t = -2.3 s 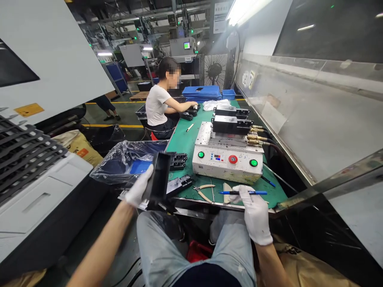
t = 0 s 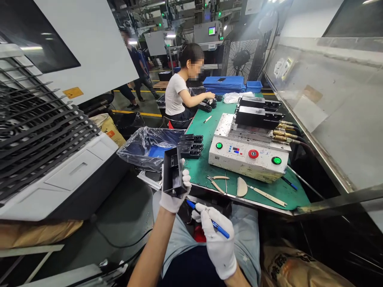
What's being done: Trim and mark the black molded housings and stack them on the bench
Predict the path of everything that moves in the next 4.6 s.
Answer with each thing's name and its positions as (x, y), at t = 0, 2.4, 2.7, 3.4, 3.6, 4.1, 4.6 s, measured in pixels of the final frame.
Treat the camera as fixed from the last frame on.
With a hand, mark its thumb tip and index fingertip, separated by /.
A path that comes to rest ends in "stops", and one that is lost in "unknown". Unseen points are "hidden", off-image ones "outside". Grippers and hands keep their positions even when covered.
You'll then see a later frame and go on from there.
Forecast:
black molded housing: (173, 171) (178, 220) (192, 218) (196, 212) (195, 211) (195, 207) (190, 201)
blue pen-shaped trimming tool: (208, 218) (232, 165) (234, 175) (226, 172) (230, 176) (223, 188) (214, 194)
left hand: (172, 165)/(183, 160) (181, 193)/(197, 199) (199, 210)/(194, 196) (203, 217)/(203, 198) (203, 215)/(203, 197) (205, 212)/(204, 194) (205, 208)/(205, 194)
right hand: (202, 212)/(195, 208) (227, 159)/(219, 164) (225, 169)/(218, 178) (217, 168)/(212, 176) (221, 171)/(216, 179) (212, 184)/(209, 191) (204, 190)/(204, 197)

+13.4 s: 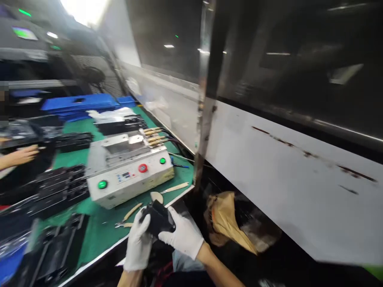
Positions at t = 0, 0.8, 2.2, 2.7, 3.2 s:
black molded housing: (158, 220) (120, 138) (127, 144) stops
black molded housing: (121, 125) (121, 125) (128, 126) stops
right hand: (163, 235)/(167, 206) (125, 142)/(120, 128) (123, 116)/(126, 113) (113, 93)/(109, 100) unknown

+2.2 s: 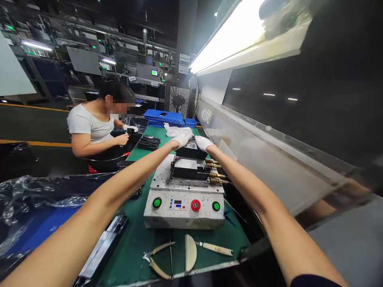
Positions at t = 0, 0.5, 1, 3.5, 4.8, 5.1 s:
thin metal rod: (171, 258) (171, 258) (171, 258) (214, 217) hidden hidden
right hand: (193, 140)/(195, 138) (196, 120)/(190, 124) unknown

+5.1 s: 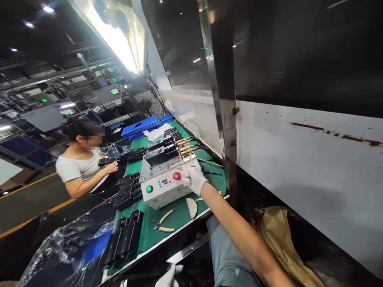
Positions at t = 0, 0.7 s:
left hand: (176, 258)/(182, 266) (168, 224)/(169, 236)

